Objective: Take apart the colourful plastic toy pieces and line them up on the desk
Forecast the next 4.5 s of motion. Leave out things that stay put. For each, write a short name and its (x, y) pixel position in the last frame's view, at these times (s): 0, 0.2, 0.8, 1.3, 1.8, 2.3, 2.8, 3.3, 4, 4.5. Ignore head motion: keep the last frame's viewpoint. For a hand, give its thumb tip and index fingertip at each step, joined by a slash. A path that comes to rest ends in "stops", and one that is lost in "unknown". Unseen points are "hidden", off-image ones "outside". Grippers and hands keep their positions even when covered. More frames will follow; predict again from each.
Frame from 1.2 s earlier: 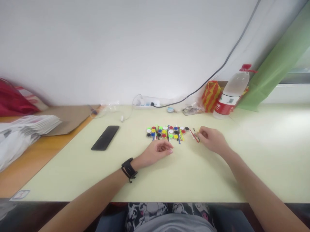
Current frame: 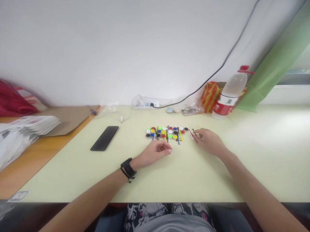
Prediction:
red plastic stick: (193, 135) (193, 135) (195, 129) (193, 135) (189, 135) (192, 135) (190, 142) (178, 152) (171, 150) (171, 149)
red plastic disc: (183, 131) (183, 131) (183, 131) (183, 131) (183, 131) (185, 134) (185, 144) (170, 154) (170, 151) (169, 148)
left hand: (173, 153)/(172, 152) (173, 152)/(172, 152) (173, 152)/(172, 151) (173, 152)/(172, 152) (172, 152)/(171, 152) (172, 152)/(172, 152) (172, 153)/(172, 151) (173, 157)/(173, 155) (176, 157)/(178, 152) (174, 153)/(175, 152)
right hand: (197, 137)/(195, 136) (196, 138)/(193, 138) (196, 135)/(195, 134) (196, 138)/(194, 139) (192, 138)/(188, 136) (195, 139)/(192, 138) (195, 143)/(193, 145) (182, 152)/(179, 155) (176, 152)/(176, 150) (176, 152)/(175, 152)

